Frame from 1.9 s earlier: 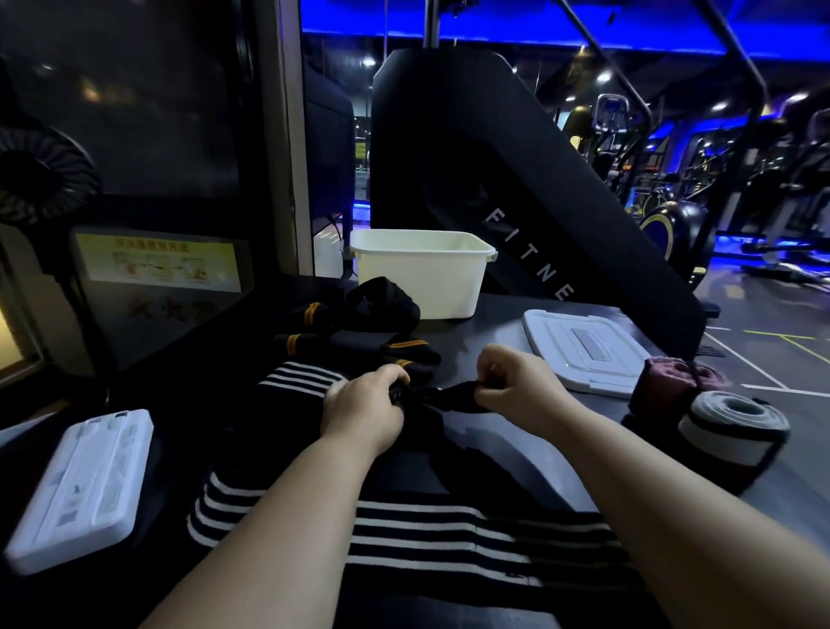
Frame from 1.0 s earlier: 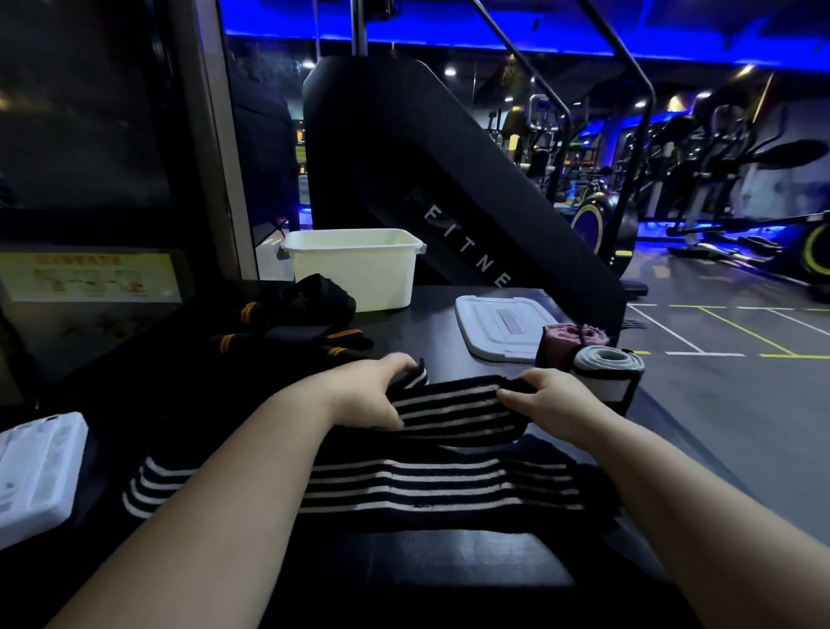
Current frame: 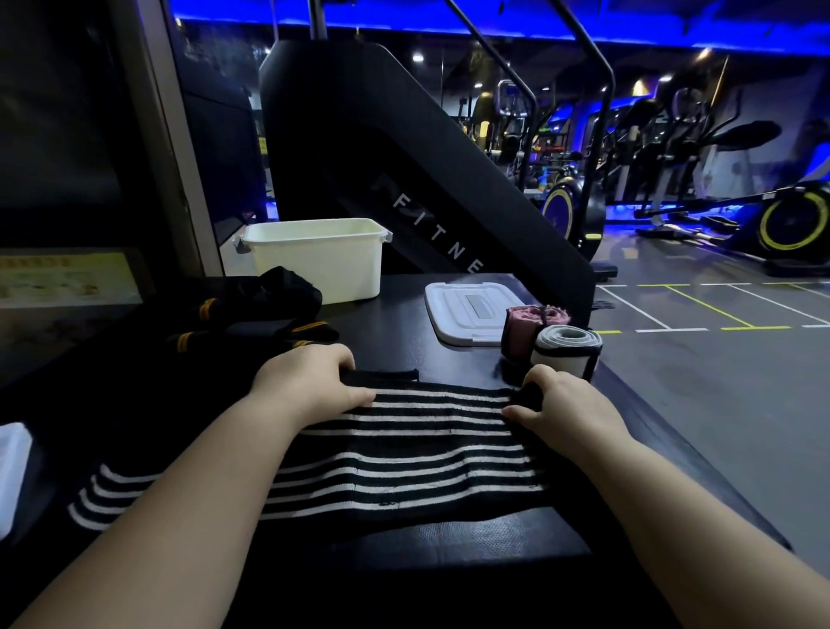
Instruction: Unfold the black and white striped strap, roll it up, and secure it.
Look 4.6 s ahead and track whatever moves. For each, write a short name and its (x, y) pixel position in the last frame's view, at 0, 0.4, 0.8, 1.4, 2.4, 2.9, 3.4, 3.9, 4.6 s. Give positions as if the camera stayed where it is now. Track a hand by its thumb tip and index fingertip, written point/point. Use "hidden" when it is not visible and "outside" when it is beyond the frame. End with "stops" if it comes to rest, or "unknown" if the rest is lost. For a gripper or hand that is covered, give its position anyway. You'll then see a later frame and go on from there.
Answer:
black and white striped strap: (409, 411) (398, 409) (383, 408) (354, 413) (344, 413) (335, 420) (314, 423) (303, 422) (296, 428)
left hand: (380, 388)/(358, 365) (337, 392)/(347, 360) (344, 397)/(349, 369) (323, 408)/(294, 403) (282, 398)/(268, 384) (274, 416)/(269, 414) (265, 406)/(226, 405) (231, 405)/(212, 397) (220, 415)/(201, 397)
right hand: (500, 402)/(524, 381) (505, 408)/(530, 385) (420, 392)/(418, 379) (410, 419)/(397, 382) (413, 419)/(396, 391) (392, 412)/(375, 393) (332, 425)/(335, 391) (333, 425)/(323, 395) (333, 424)/(323, 397)

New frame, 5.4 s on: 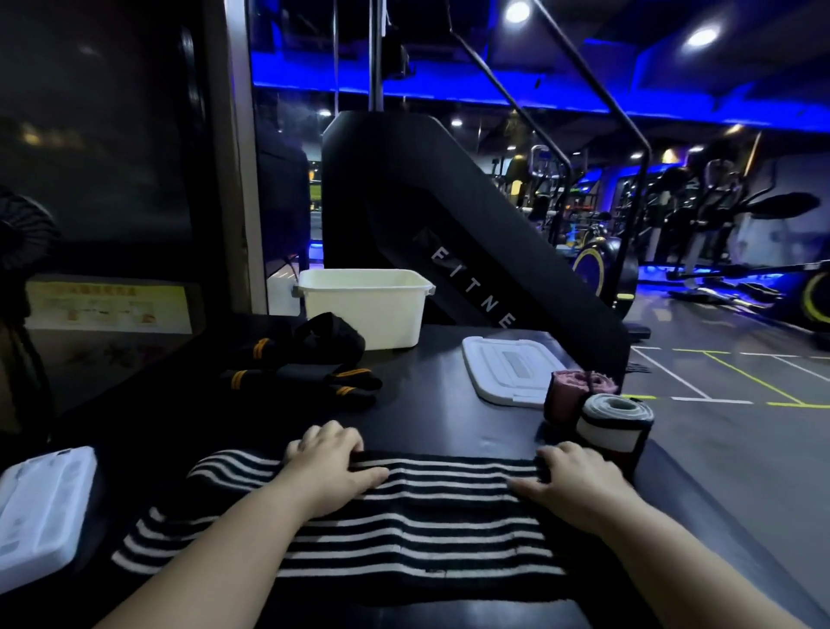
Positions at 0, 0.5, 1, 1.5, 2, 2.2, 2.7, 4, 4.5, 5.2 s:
black and white striped strap: (409, 480) (430, 474) (425, 445) (425, 490) (430, 526) (447, 524) (402, 527) (408, 525) (409, 530) (400, 533)
left hand: (387, 463)/(363, 451) (379, 445)/(368, 442) (372, 409)/(375, 414) (371, 457)/(371, 471) (371, 495)/(377, 498) (431, 488)/(449, 481) (624, 561)/(591, 514) (634, 579)/(611, 518) (635, 586)/(600, 505) (614, 584)/(576, 504)
right hand: (503, 478)/(532, 457) (516, 468)/(544, 454) (528, 422)/(535, 415) (537, 460)/(541, 464) (544, 502)/(556, 496) (551, 502)/(571, 494) (634, 531)/(647, 519) (636, 537)/(657, 536) (616, 541)/(652, 537) (592, 535)/(596, 521)

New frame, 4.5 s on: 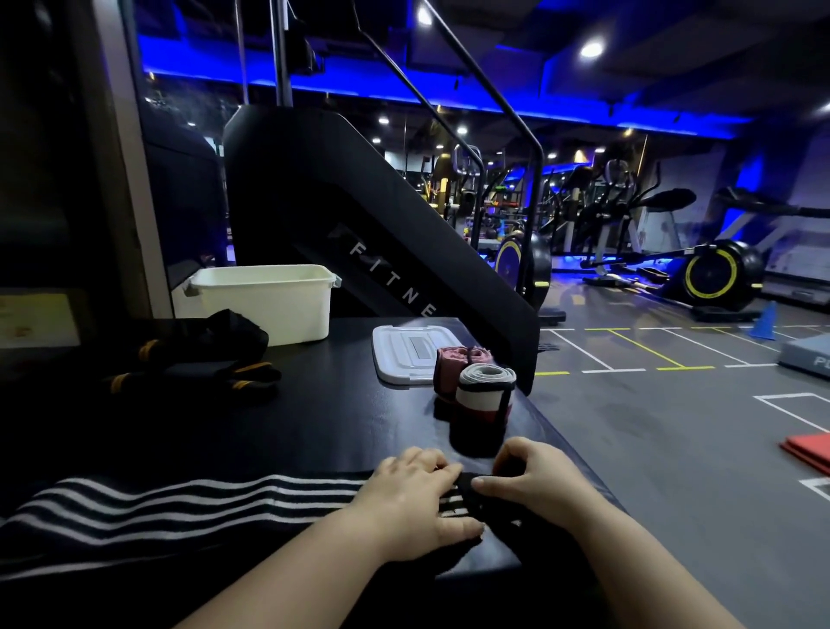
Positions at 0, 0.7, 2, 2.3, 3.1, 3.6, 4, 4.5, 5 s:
black and white striped strap: (285, 503) (276, 507) (266, 509) (258, 511) (273, 508) (277, 513) (325, 514) (331, 507) (344, 509)
left hand: (479, 518)/(463, 457) (461, 519)/(443, 459) (411, 502)/(378, 474) (366, 477)/(348, 471) (350, 458)/(349, 466) (350, 467)/(353, 467) (325, 478)/(325, 472) (320, 476)/(309, 476) (282, 480)/(277, 489)
right hand: (471, 484)/(501, 477) (447, 482)/(456, 470) (418, 470)/(428, 465) (418, 471)/(431, 468) (442, 464)/(443, 452) (391, 530)/(390, 460) (390, 501)/(388, 469) (337, 484)/(363, 475) (377, 481)/(395, 470)

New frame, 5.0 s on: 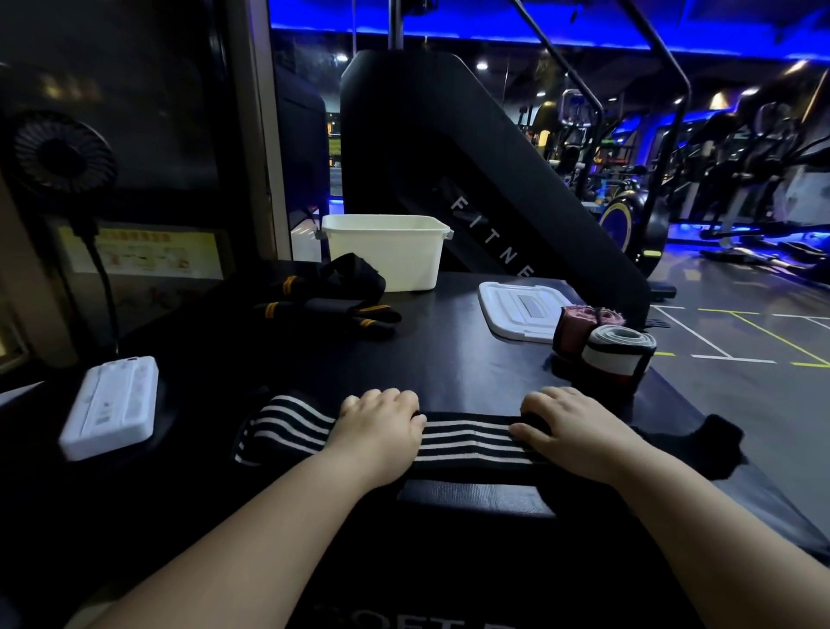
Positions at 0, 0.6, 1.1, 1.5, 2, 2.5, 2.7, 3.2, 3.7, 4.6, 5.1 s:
black and white striped strap: (473, 444) (443, 439) (511, 437) (516, 432) (489, 426) (487, 425) (486, 425) (485, 426) (487, 426) (481, 425) (524, 433)
left hand: (420, 408)/(412, 416) (373, 396)/(364, 421) (371, 399)/(359, 411) (352, 388)/(354, 386) (344, 403)/(324, 394) (310, 411)/(287, 390) (309, 406)/(282, 387) (304, 393)/(289, 394) (310, 401)/(292, 398) (342, 430)/(318, 410) (383, 397)/(387, 390)
right hand: (507, 423)/(521, 417) (439, 425)/(465, 411) (390, 405)/(406, 400) (396, 408)/(425, 395) (371, 421)/(381, 408) (369, 424)/(382, 408) (368, 423)/(381, 407) (368, 424)/(381, 408) (368, 424)/(382, 407) (369, 427)/(398, 407) (414, 396)/(452, 390)

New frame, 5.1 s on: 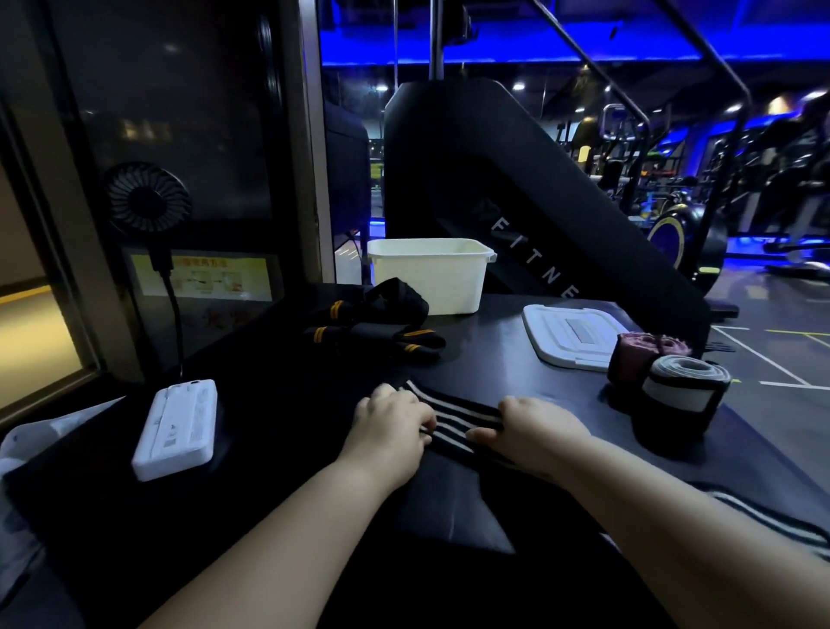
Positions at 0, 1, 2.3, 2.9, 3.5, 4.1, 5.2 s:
black and white striped strap: (584, 473) (525, 428) (514, 415) (516, 416) (516, 407) (515, 407) (518, 414)
left hand: (432, 428)/(435, 421) (500, 361)/(494, 358) (503, 434)/(506, 402) (500, 480)/(517, 480) (507, 531)/(520, 507) (534, 501)/(526, 490) (525, 486)/(519, 486)
right hand: (464, 427)/(503, 423) (521, 364)/(533, 377) (528, 459)/(524, 426) (557, 542)/(534, 503) (540, 505)/(529, 494) (544, 496)/(542, 506) (541, 522)/(544, 509)

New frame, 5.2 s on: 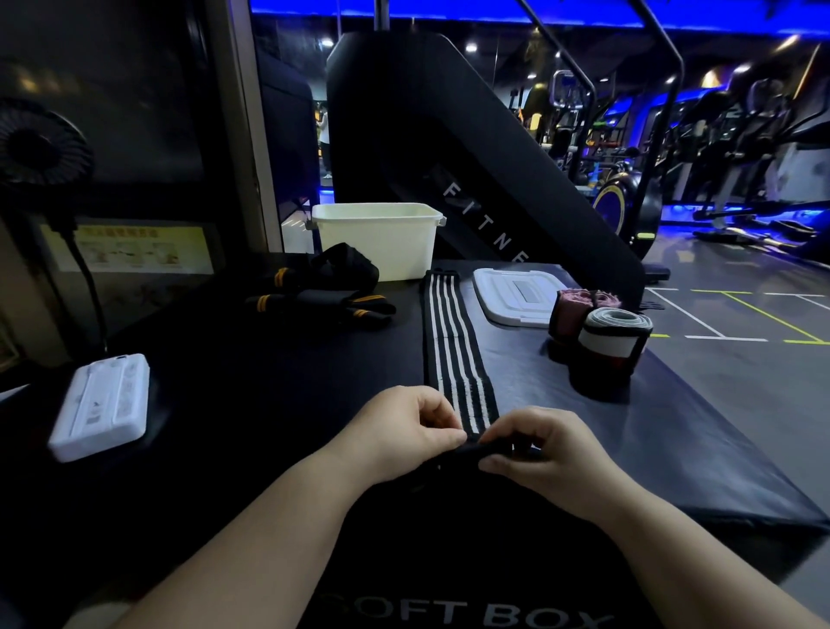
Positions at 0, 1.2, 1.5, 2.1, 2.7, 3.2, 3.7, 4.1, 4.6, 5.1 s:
left hand: (466, 432)/(460, 433) (465, 424)/(459, 424) (463, 415)/(473, 416) (465, 405)/(462, 406) (455, 404)/(470, 403) (454, 430)/(463, 395) (454, 399)/(455, 402) (459, 388)/(447, 411) (459, 388)/(439, 377) (460, 428)/(463, 386)
right hand: (479, 463)/(481, 450) (477, 460)/(476, 429) (477, 442)/(477, 428) (479, 414)/(476, 405) (472, 401)/(471, 395) (480, 432)/(466, 396) (474, 407)/(471, 398) (476, 395)/(490, 421) (480, 396)/(478, 395) (475, 428)/(477, 387)

